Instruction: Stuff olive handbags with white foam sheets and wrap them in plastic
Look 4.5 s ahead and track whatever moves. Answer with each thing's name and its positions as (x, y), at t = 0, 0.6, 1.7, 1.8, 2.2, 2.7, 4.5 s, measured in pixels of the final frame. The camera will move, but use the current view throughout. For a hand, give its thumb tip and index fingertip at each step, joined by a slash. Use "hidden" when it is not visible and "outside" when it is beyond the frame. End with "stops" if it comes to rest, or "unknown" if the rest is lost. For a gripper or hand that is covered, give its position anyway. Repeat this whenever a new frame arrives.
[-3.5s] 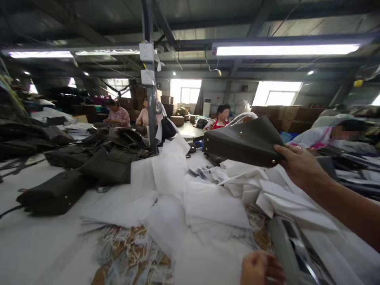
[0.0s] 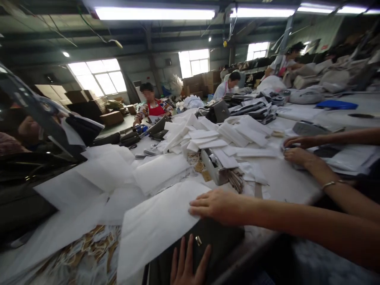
thin white foam sheet: (160, 226) (184, 250) (187, 235) (188, 235) (192, 233) (193, 234) (190, 218)
right hand: (203, 212)/(190, 211) (201, 262)/(183, 237) (203, 251)/(189, 229) (203, 250)/(189, 229) (207, 248)/(195, 230) (209, 250)/(200, 241) (209, 216)/(196, 209)

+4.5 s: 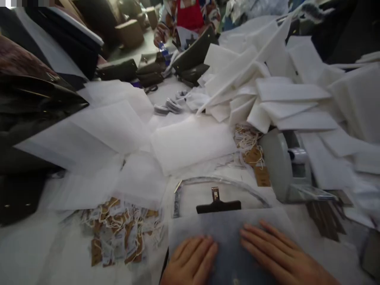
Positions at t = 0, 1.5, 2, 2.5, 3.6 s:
olive handbag: (226, 253) (226, 266) (234, 273) (234, 268) (232, 284)
thin white foam sheet: (227, 249) (228, 266) (235, 276) (242, 281) (224, 270)
left hand: (213, 263)/(214, 242) (219, 250)/(206, 242) (227, 284)/(233, 263) outside/(239, 283) outside
right hand: (263, 266)/(243, 246) (242, 236)/(253, 244) (241, 237)/(253, 240) (244, 243)/(252, 238) outside

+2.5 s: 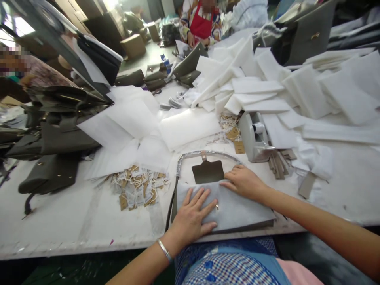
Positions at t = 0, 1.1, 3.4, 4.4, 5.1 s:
thin white foam sheet: (221, 206) (212, 215) stops
left hand: (215, 226)/(217, 203) (214, 228)/(214, 213) (210, 227)/(227, 224) (211, 250)/(224, 246) (218, 220)/(229, 215)
right hand: (221, 182)/(227, 181) (226, 213)/(214, 214) outside (228, 226)/(214, 215) (314, 239)/(297, 222)

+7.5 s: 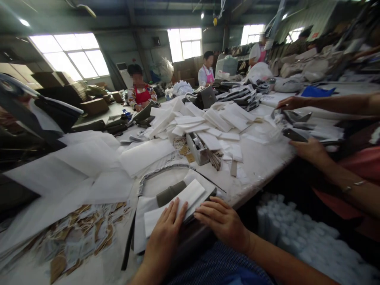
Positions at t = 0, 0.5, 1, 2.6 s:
olive handbag: (175, 207) (176, 198) (173, 207) hidden
folded white foam strip: (175, 207) (182, 201) (173, 212) hidden
right hand: (205, 218)/(191, 214) (200, 210)/(192, 204) (217, 209)/(216, 193) (237, 149)/(240, 147)

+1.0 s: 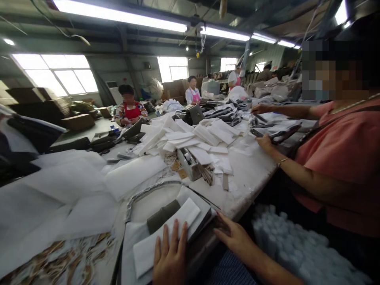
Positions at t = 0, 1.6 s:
right hand: (214, 227)/(211, 209) (227, 161)/(230, 159)

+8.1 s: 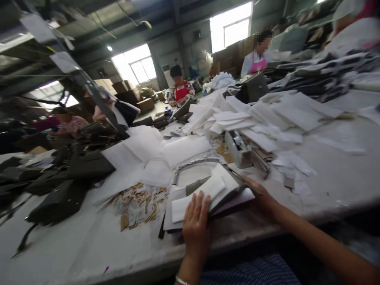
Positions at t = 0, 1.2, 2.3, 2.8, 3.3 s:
olive handbag: (205, 198) (201, 192) (198, 201) stops
folded white foam strip: (199, 198) (189, 193) (194, 204) stops
white foam roll: (232, 203) (214, 195) hidden hidden hidden
left hand: (203, 214)/(207, 196) (197, 208)/(191, 191) (204, 220)/(209, 206) stops
right hand: (237, 185)/(232, 180) (219, 182)/(213, 172) (206, 171)/(211, 169) unknown

